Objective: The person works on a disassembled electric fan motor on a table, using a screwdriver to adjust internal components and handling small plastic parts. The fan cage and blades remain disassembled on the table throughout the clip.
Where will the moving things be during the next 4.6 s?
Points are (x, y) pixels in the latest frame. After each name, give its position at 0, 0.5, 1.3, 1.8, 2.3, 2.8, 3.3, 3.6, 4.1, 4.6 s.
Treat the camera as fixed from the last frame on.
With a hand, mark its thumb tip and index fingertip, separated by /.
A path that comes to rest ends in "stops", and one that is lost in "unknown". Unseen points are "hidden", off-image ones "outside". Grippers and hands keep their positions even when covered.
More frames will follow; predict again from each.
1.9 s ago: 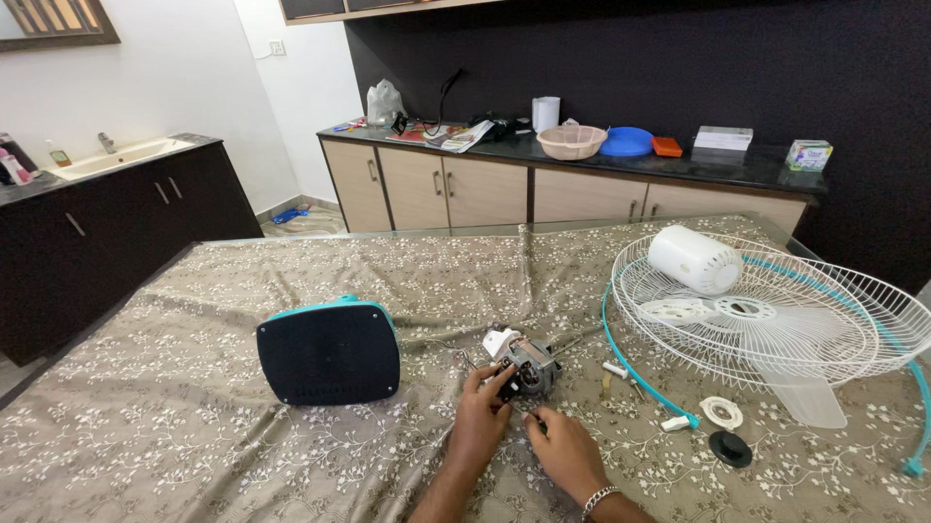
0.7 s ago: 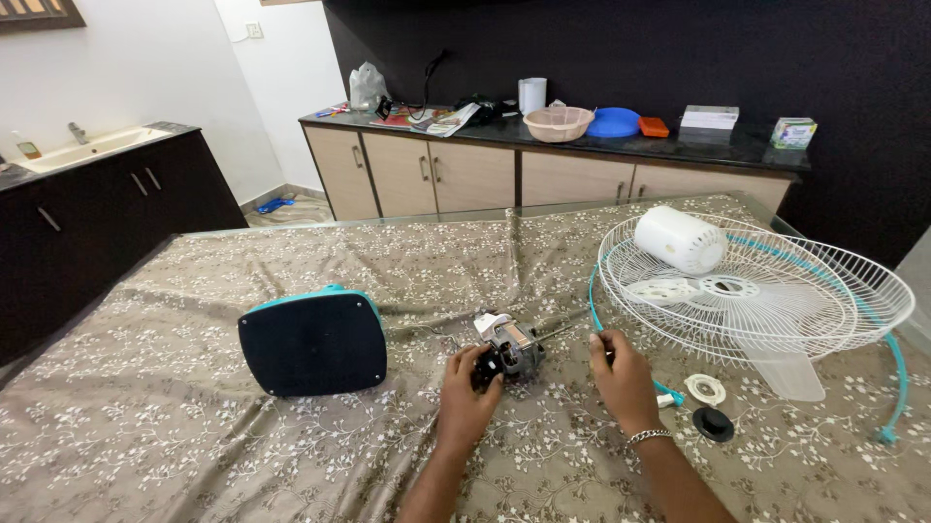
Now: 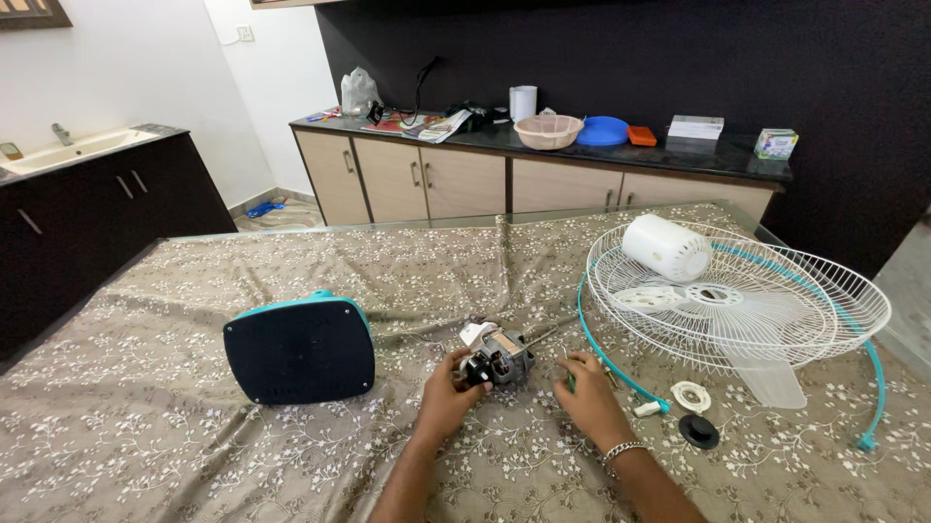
grey fan motor with white bracket: (498, 359) (495, 359) (497, 366) (501, 365) (516, 362) (514, 364) (521, 361) (521, 357) (512, 380) (512, 375)
green-handled screwdriver: (569, 382) (544, 387) hidden hidden hidden hidden hidden hidden hidden hidden
left hand: (488, 389)/(470, 350) (466, 388)/(461, 348) (448, 374)/(441, 355) (466, 380)/(441, 343) (478, 384)/(449, 351) (479, 383)/(463, 359) (464, 400)/(437, 347) (473, 402)/(438, 329) (459, 402)/(494, 348) (494, 413)/(505, 347)
right hand: (556, 380)/(560, 360) (539, 382)/(552, 364) (507, 415)/(512, 360) (494, 413)/(501, 375) (518, 400)/(523, 364) (531, 390)/(529, 357) (526, 381)/(543, 349) (533, 377)/(543, 350) (526, 387)/(527, 362) (533, 373)/(535, 356)

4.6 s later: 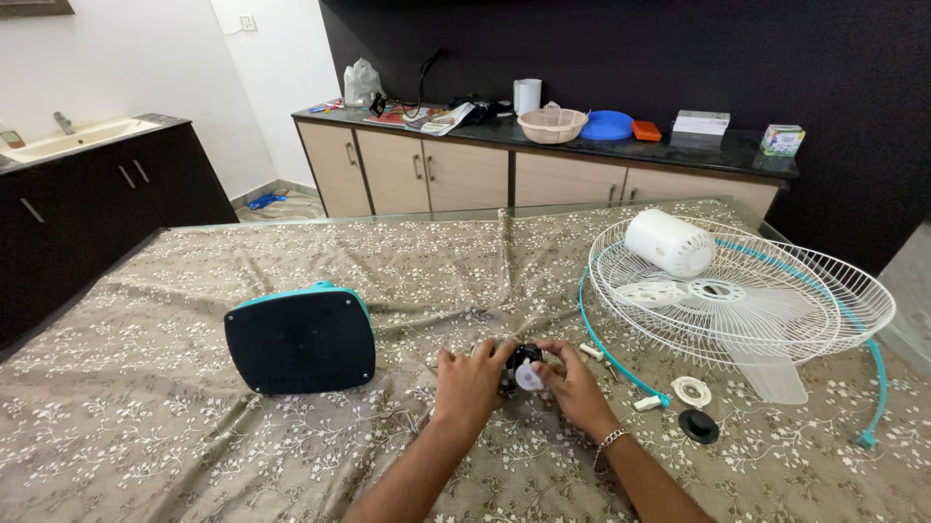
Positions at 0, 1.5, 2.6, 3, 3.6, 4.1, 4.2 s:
grey fan motor with white bracket: (515, 366) (484, 343) (472, 352) (471, 352) (469, 347) (480, 362) (481, 363)
flat metal link strip: hidden (518, 359) (502, 380) (505, 388) (502, 390) (512, 382) (511, 382)
left hand: (497, 404)/(508, 339) (483, 378)/(474, 324) (505, 393)/(507, 382) (488, 398)/(442, 372) (465, 377)/(438, 349) (466, 356)/(448, 344) (463, 354)/(448, 347)
right hand: (536, 365)/(538, 348) (531, 374)/(533, 374) (524, 381)/(522, 382) (524, 386)/(522, 367) (518, 393)/(516, 381) (511, 384)/(516, 379) (510, 386)/(516, 379)

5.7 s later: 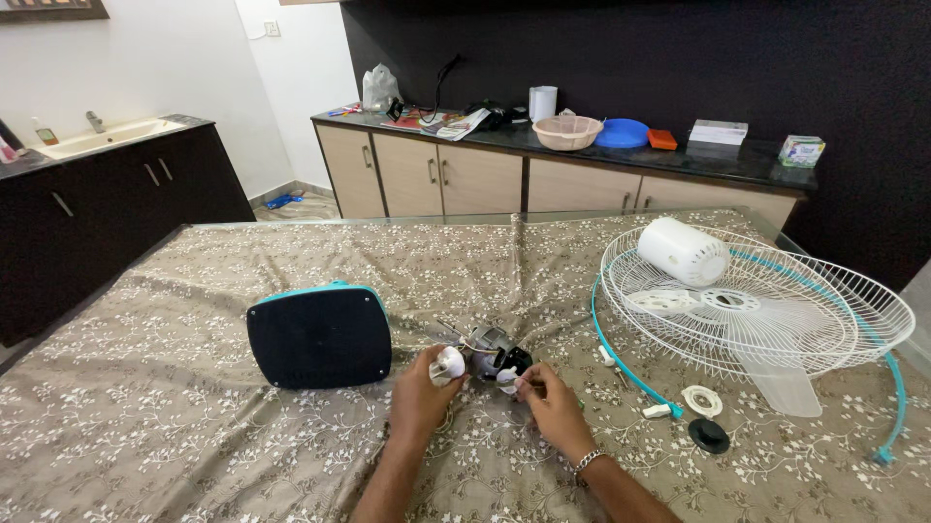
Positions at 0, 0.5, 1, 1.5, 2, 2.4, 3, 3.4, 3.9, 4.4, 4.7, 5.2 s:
flat metal link strip: (515, 385) (528, 372) (522, 368) (523, 370) (529, 370) (529, 373) (530, 380) (526, 376) (521, 376) (514, 375) stops
left hand: (464, 380)/(440, 349) (481, 347)/(470, 330) (461, 359)/(458, 339) (449, 350)/(436, 356) (524, 390)/(522, 387) (515, 370)/(469, 326) (508, 382)/(487, 329) (513, 380)/(478, 337) (504, 383)/(485, 345) (517, 386)/(499, 365) stops
right hand: (521, 385)/(525, 389) (532, 365)/(528, 364) (537, 358)/(533, 360) (530, 359)/(532, 362) (532, 360)/(533, 359) (534, 361)/(535, 359) stops

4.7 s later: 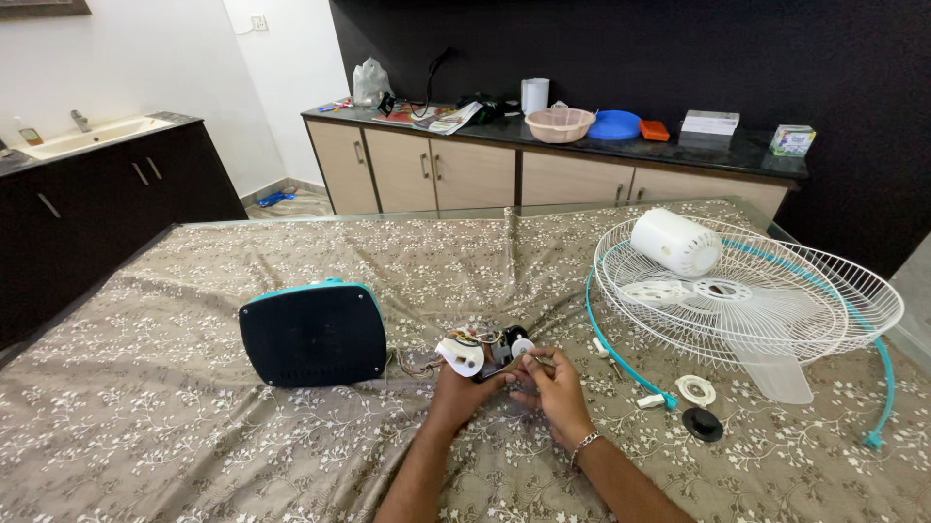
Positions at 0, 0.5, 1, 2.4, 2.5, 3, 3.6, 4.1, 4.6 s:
left hand: (510, 381)/(493, 357) (504, 380)/(494, 353) (501, 373)/(481, 337) (506, 373)/(489, 358) (506, 373)/(487, 367) (506, 370)/(484, 362) (508, 368)/(483, 343) (506, 371)/(474, 332) (506, 371)/(476, 332)
right hand: (529, 360)/(528, 355) (531, 359)/(529, 355) (532, 360)/(528, 355) (529, 361)/(533, 359) (534, 356)/(535, 360) (597, 334)/(594, 329) (613, 343)/(620, 342) (626, 351)/(635, 357) (637, 356)/(635, 354)

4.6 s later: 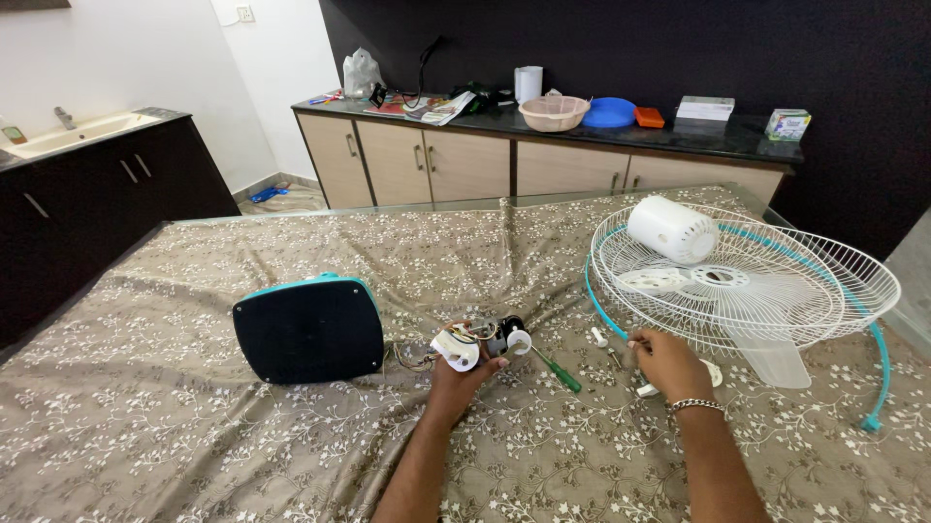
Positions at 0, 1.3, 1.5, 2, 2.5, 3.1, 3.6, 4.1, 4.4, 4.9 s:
flat metal link strip: (509, 353) (507, 348) (505, 347) (497, 336) stops
short white plastic knob: (646, 389) (646, 389) (646, 389) (646, 389) (646, 389) (646, 389) (646, 389) (646, 389) (646, 386) (654, 338)
left hand: (503, 364)/(472, 324) (503, 360)/(475, 330) (501, 356)/(467, 322) (491, 350)/(462, 324) (487, 350)/(458, 324) (488, 349)/(465, 346) (487, 348)/(461, 328) (488, 348)/(462, 326) (488, 347)/(464, 325) (489, 346)/(468, 333)
right hand: (633, 346)/(632, 344) (651, 386)/(636, 367) (636, 388)/(623, 370) (618, 390)/(604, 376) (579, 379)/(588, 344) (507, 431)/(506, 386) (514, 440)/(514, 393) (655, 374)/(645, 370) (640, 401)/(637, 384) (652, 340)/(652, 331)

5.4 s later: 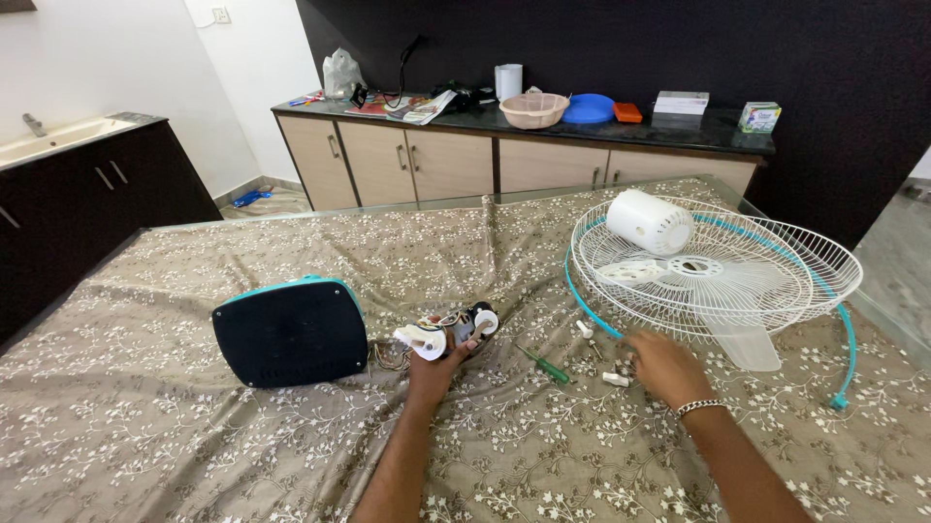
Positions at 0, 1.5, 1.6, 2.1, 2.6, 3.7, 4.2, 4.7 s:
short white plastic knob: (615, 379) (615, 379) (615, 379) (615, 379) (615, 379) (618, 371) (589, 360) (589, 360)
left hand: (471, 345)/(444, 319) (472, 346)/(446, 325) (471, 346)/(442, 323) (471, 345)/(446, 327) (470, 345)/(446, 323) (469, 344)/(447, 329) (472, 343)/(448, 347) (468, 343)/(445, 328)
right hand: (632, 347)/(617, 333) (577, 376)/(574, 373) (579, 375)/(574, 370) (592, 382)/(589, 370) (608, 356)/(600, 348) (615, 382)/(613, 365) (652, 328)/(655, 321) (664, 402)/(672, 381)

